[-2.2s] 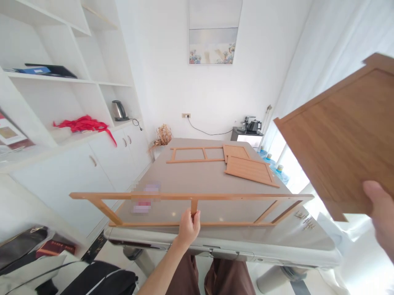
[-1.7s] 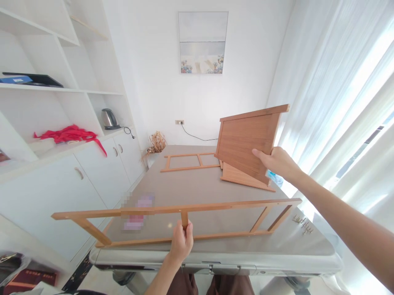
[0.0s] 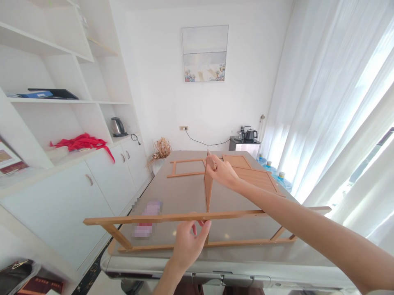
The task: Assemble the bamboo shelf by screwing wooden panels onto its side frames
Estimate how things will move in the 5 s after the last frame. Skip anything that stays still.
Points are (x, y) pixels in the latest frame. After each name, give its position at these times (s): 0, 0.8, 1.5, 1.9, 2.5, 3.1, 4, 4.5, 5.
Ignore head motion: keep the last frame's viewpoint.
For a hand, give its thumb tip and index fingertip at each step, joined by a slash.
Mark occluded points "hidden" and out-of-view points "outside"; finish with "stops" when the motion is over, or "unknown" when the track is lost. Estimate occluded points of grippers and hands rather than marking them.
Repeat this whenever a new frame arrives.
long bamboo side frame: (206, 229) (205, 225) (206, 223) (206, 223) (206, 222) (208, 222) (212, 219) stops
bamboo shelf panel: (209, 182) (199, 184) (198, 182) (197, 183) (199, 186) (201, 191) (201, 189) (202, 188) (203, 181)
left hand: (208, 221)/(207, 228) (206, 214)/(206, 219) (205, 212)/(207, 215) (204, 213)/(205, 218) (205, 175)/(201, 171) (206, 183)/(200, 185) (212, 178)/(205, 187) (213, 179)/(208, 186) (207, 215)/(213, 194)
right hand: (210, 166)/(207, 159) (207, 205)/(202, 202) (210, 196)/(199, 205) (199, 216)/(201, 208) (200, 214)/(207, 207) (220, 207)/(234, 203) (210, 209)/(214, 194) (206, 207)/(211, 202) (207, 206)/(206, 201)

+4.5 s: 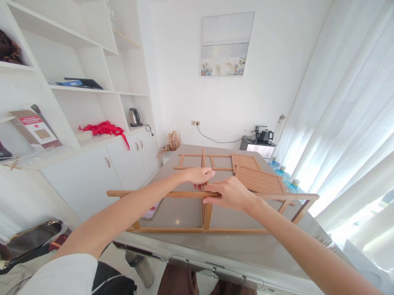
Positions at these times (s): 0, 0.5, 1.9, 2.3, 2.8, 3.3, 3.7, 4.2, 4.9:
bamboo shelf panel: (204, 182) (204, 175) (207, 181) (206, 181) (202, 177) (202, 174) (200, 173) (199, 176) (202, 174)
left hand: (216, 174)/(210, 181) (204, 208)/(213, 189) (205, 198)/(206, 195) (205, 199)/(207, 196) (207, 196)/(213, 192) (210, 186)/(208, 193) (209, 186)/(208, 193) stops
right hand: (205, 200)/(210, 196) (205, 199)/(206, 195) (302, 247)/(297, 245) (220, 215)/(219, 216) (212, 203)/(207, 202) (210, 203)/(207, 202) (209, 201)/(210, 203) (210, 204)/(212, 196) (212, 199)/(211, 194)

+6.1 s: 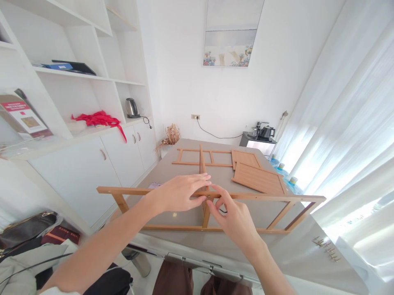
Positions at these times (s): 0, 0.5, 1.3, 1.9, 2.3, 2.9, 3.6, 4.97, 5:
small metal screw: hidden (228, 216) (213, 207) (209, 199) stops
left hand: (206, 199)/(213, 186) (205, 198)/(214, 185) (205, 198)/(215, 186) (205, 197)/(216, 187) (205, 196)/(217, 187) (200, 186)/(217, 188) (204, 186)/(212, 194) stops
right hand: (213, 204)/(212, 189) (235, 218)/(231, 218) (218, 214)/(215, 209) (215, 209)/(210, 206) (214, 209)/(209, 207) (212, 209)/(207, 206) (214, 209)/(209, 206) stops

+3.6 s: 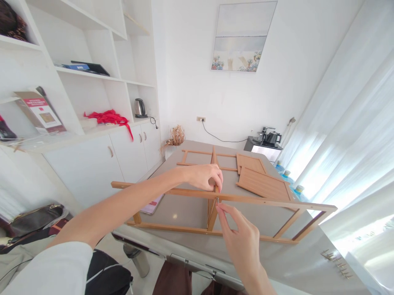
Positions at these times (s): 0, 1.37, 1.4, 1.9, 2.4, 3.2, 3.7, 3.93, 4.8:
small metal hex key: hidden hidden hidden hidden hidden (209, 210) (222, 198) (223, 198) (209, 207)
right hand: (223, 211)/(217, 208) (223, 212)/(218, 208) (223, 213)/(218, 209) (224, 213)/(219, 210) (224, 213)/(218, 206) (217, 211)/(214, 205) (221, 201)/(224, 188) (224, 204)/(228, 193) (216, 209)/(213, 205)

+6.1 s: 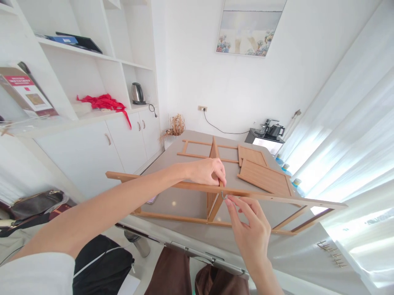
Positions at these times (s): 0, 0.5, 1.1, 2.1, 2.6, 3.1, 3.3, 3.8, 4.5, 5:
left hand: (219, 182)/(224, 191) (219, 183)/(224, 190) (218, 182)/(223, 190) (219, 183)/(224, 190) (219, 182)/(224, 190) (218, 182)/(224, 190) (219, 183)/(223, 190) (218, 183)/(224, 191) (220, 184)/(224, 190) (221, 173)/(235, 177)
right hand: (230, 204)/(229, 198) (225, 205)/(222, 203) (220, 204)/(217, 203) (223, 205)/(218, 203) (233, 206)/(225, 198) (232, 204)/(224, 197) (234, 204)/(225, 198) (239, 205)/(228, 204) (234, 201)/(229, 201) (243, 202)/(231, 202)

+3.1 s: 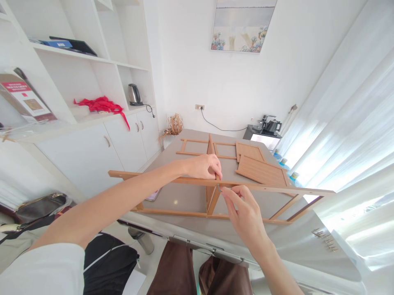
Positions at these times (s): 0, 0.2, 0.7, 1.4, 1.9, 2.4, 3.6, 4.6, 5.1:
long bamboo side frame: (214, 200) (214, 199) (213, 200) (215, 201) (218, 202) (221, 204) (231, 198) (230, 196) (225, 194)
bamboo shelf panel: (212, 166) (212, 165) (211, 166) (211, 165) (214, 165) (218, 169) (225, 170) (224, 170) (219, 167)
left hand: (215, 177)/(220, 184) (215, 177)/(220, 184) (215, 177)/(220, 184) (216, 178)/(220, 184) (216, 168)/(230, 171) (225, 188)/(222, 172) (237, 180)/(230, 183) (219, 215)/(220, 209) (218, 213)/(216, 196)
right hand: (227, 196)/(220, 190) (229, 195)/(221, 191) (234, 196)/(224, 195) (229, 192)/(225, 193) (237, 193)/(226, 194) (280, 241)/(269, 236) (342, 258)/(347, 259) (342, 257)/(342, 259) (255, 234)/(254, 236)

